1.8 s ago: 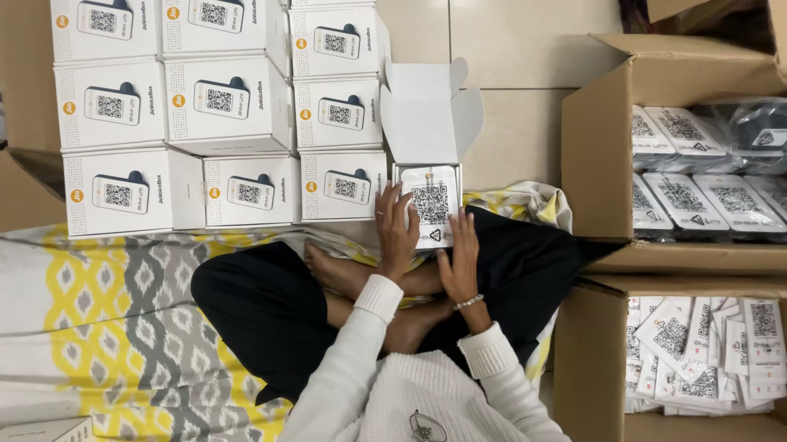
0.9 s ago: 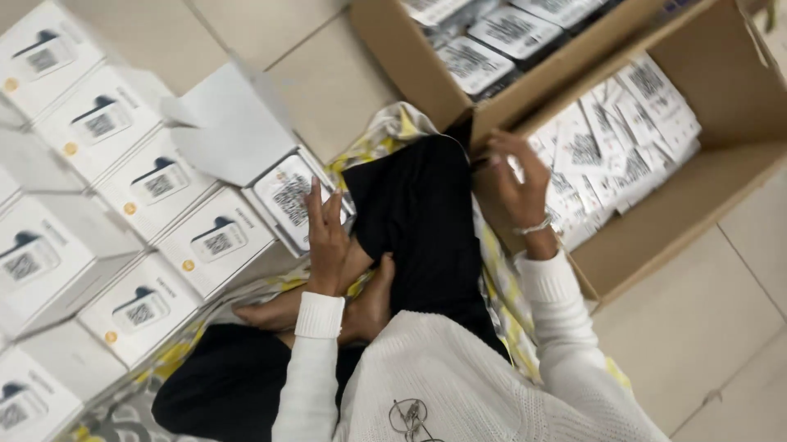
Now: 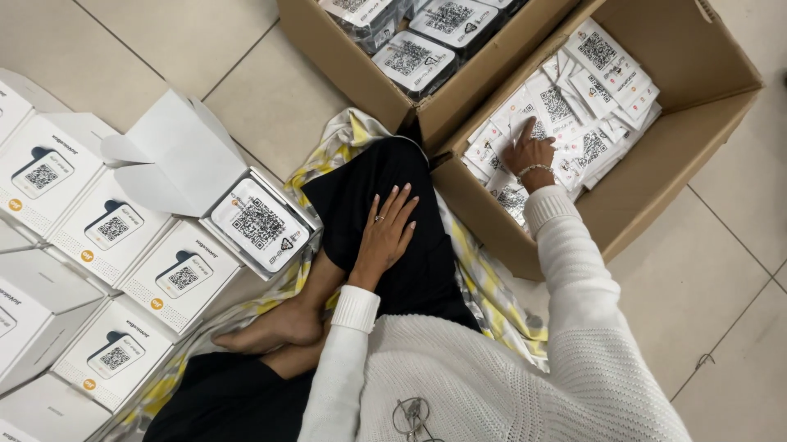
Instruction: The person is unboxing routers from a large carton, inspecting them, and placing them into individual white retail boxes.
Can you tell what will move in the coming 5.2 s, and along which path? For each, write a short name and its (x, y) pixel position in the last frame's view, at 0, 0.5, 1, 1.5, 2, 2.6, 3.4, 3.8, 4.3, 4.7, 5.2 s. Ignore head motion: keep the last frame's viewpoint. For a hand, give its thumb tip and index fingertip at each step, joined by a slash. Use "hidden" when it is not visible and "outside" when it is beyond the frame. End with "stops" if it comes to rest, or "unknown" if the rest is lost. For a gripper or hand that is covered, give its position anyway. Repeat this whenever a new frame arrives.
white retail box: (258, 223) (258, 223) (258, 223) (258, 223) (258, 223) (234, 205) (256, 193) (258, 189) (248, 173) (221, 182) (225, 192)
white QR code card: (526, 125) (523, 136) (84, 376) (135, 337) (87, 337) (87, 337) (87, 337) (87, 337) (87, 337) (87, 337) hidden
left hand: (413, 224)/(416, 198) (413, 228)/(414, 203) (267, 244)/(268, 230) (249, 262)/(218, 254) (207, 246)/(178, 241) (151, 198)/(155, 209) (235, 228)/(212, 220) (240, 232)/(223, 230) (220, 203)/(204, 197) (241, 221)/(199, 233) (277, 231)/(250, 235)
right hand: (507, 143)/(540, 115) (565, 122)/(590, 91) (300, 222)/(283, 175) (277, 237)/(285, 221) (248, 175)/(277, 168) (214, 130)/(228, 127) (270, 182)/(274, 178) (282, 185)/(282, 181) (274, 165)/(273, 156) (196, 124)/(184, 101) (222, 221)/(227, 212)

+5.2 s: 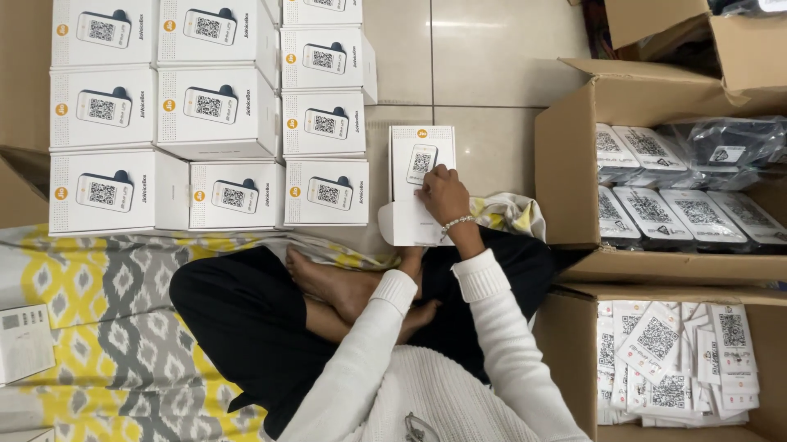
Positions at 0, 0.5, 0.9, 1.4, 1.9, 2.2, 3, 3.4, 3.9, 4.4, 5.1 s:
white retail box: (422, 176) (419, 180) (422, 193) (429, 193) (435, 154) (436, 153) (432, 202) (441, 223) (418, 224) (228, 205) (211, 217)
left hand: (431, 231)/(403, 216) (405, 227)/(398, 216) (407, 215)/(392, 205) (399, 176)/(403, 173) (414, 105)/(412, 110) (428, 114)/(416, 112) (412, 229)/(389, 192) (424, 252)/(410, 243) (366, 268)/(333, 230) (225, 248)/(201, 250) outside
right hand: (417, 194)/(427, 191) (416, 199)/(457, 171) (439, 206)/(453, 197) (469, 183)/(462, 193) (479, 129)/(481, 126) (472, 139)/(476, 122) (469, 216)/(484, 198) (466, 236)/(492, 231) (467, 223)/(449, 208) (272, 192)/(278, 179) (192, 380)/(173, 367)

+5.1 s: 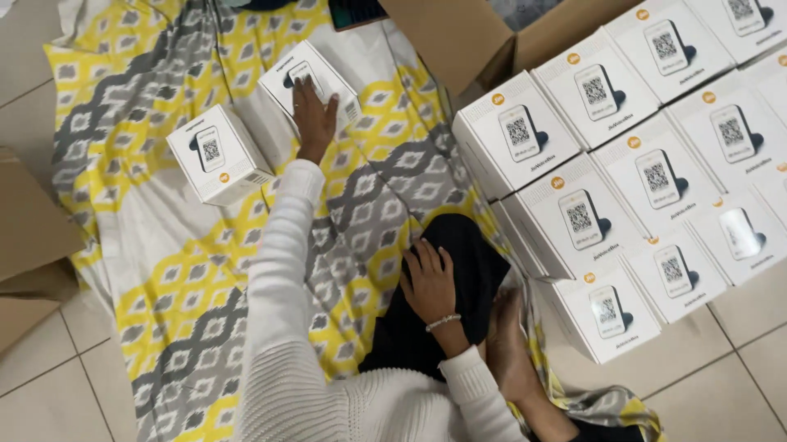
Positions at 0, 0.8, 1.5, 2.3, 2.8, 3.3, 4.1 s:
white retail box: (307, 88) (344, 211) (325, 216) (671, 420) (634, 379) (693, 412) (627, 388)
left hand: (338, 94)/(306, 74) (337, 221)/(309, 166) (303, 205)/(311, 203) outside/(636, 418) (599, 403)/(588, 389) outside (593, 408)/(581, 388)
right hand: (402, 272)/(407, 251) (341, 282)/(371, 245) (348, 262)/(383, 230) outside (695, 428)/(693, 408) outside (739, 392)/outside

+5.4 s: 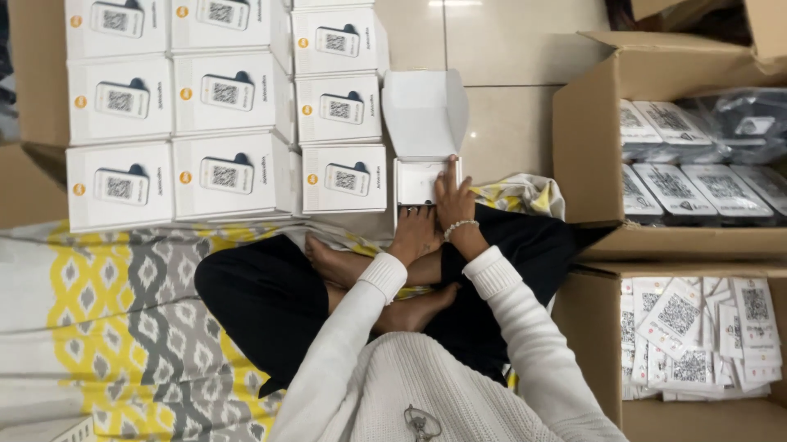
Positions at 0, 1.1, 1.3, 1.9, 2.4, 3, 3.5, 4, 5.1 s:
plastic-wrapped QR device: (744, 117) (740, 102) (731, 101) (747, 94) (642, 114) (430, 247) (433, 222) (420, 206) (412, 178)
left hand: (437, 231)/(430, 216) (430, 226)/(432, 215) (430, 227)/(432, 218) (431, 230)/(433, 221) (445, 219)/(443, 196) (372, 230)/(397, 206) (409, 207)/(411, 216) (398, 197)/(391, 190) (421, 189)/(393, 163)
right hand: (442, 197)/(443, 171) (734, 109)/(755, 126) (703, 108)/(775, 109) (700, 109)/outside (625, 161)/(686, 107) (428, 290)/(449, 252) (427, 268)/(457, 243) (448, 245)/(453, 221) (428, 212)/(437, 184)

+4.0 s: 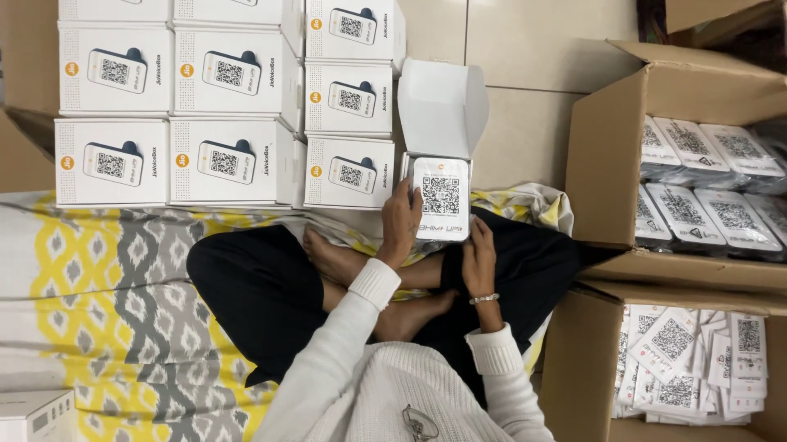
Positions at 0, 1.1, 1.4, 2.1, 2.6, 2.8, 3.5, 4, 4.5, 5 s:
white retail box: (435, 194) (435, 194) (435, 194) (435, 194) (435, 194) (435, 194) (430, 161) stops
plastic-wrapped QR device: (440, 200) (433, 169) (430, 166) (425, 163) (425, 163) (425, 163) hidden hidden hidden hidden
white QR code card: (670, 340) (670, 340) (670, 340) (689, 325) (748, 340) (676, 311) (433, 163) (429, 157) (432, 179) (432, 179)
left hand: (419, 188)/(412, 180) (442, 182)/(416, 152) (451, 197)/(433, 168) (543, 293)/(570, 283) (524, 296)/(547, 289) (517, 297)/(534, 292) (383, 155)/(377, 137) (412, 87)/(397, 73) (399, 129)/(392, 122) (405, 166)/(399, 147)
right hand: (465, 242)/(472, 218) (447, 207)/(460, 178) (508, 254)/(518, 225) (643, 320)/(693, 348) (762, 369)/(772, 375) (679, 312)/(696, 307) (431, 189)/(476, 154) (425, 190)/(458, 145) (478, 133)/(524, 113) (456, 176)/(459, 170)

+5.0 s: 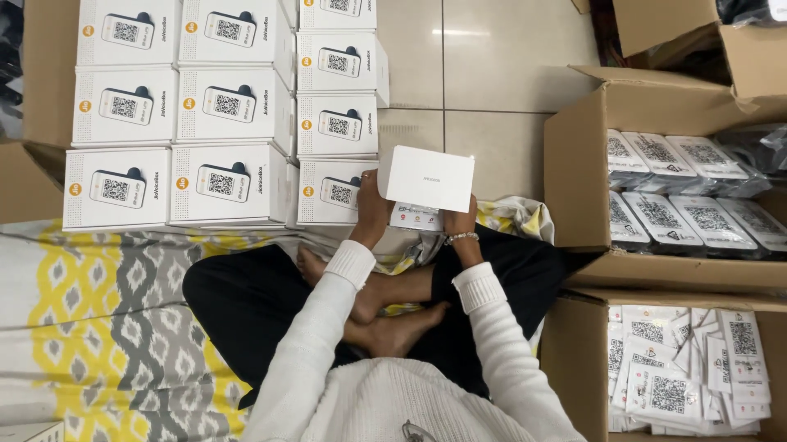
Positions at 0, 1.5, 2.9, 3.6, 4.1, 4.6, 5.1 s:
white retail box: (422, 188) (436, 171) (438, 175) (433, 163) (441, 182) (445, 202) (432, 35)
left hand: (394, 190)/(388, 172) (418, 213)/(398, 199) (416, 124)/(397, 170) (416, 129)/(403, 152) (429, 203)/(401, 164) (422, 233)/(416, 208) (363, 193)/(351, 170)
right hand: (446, 198)/(448, 192) (438, 173)/(442, 171) (487, 144)/(478, 147) (477, 131)/(470, 136) (469, 193)/(478, 171) (464, 217)/(504, 214) (479, 36)/(453, 23)

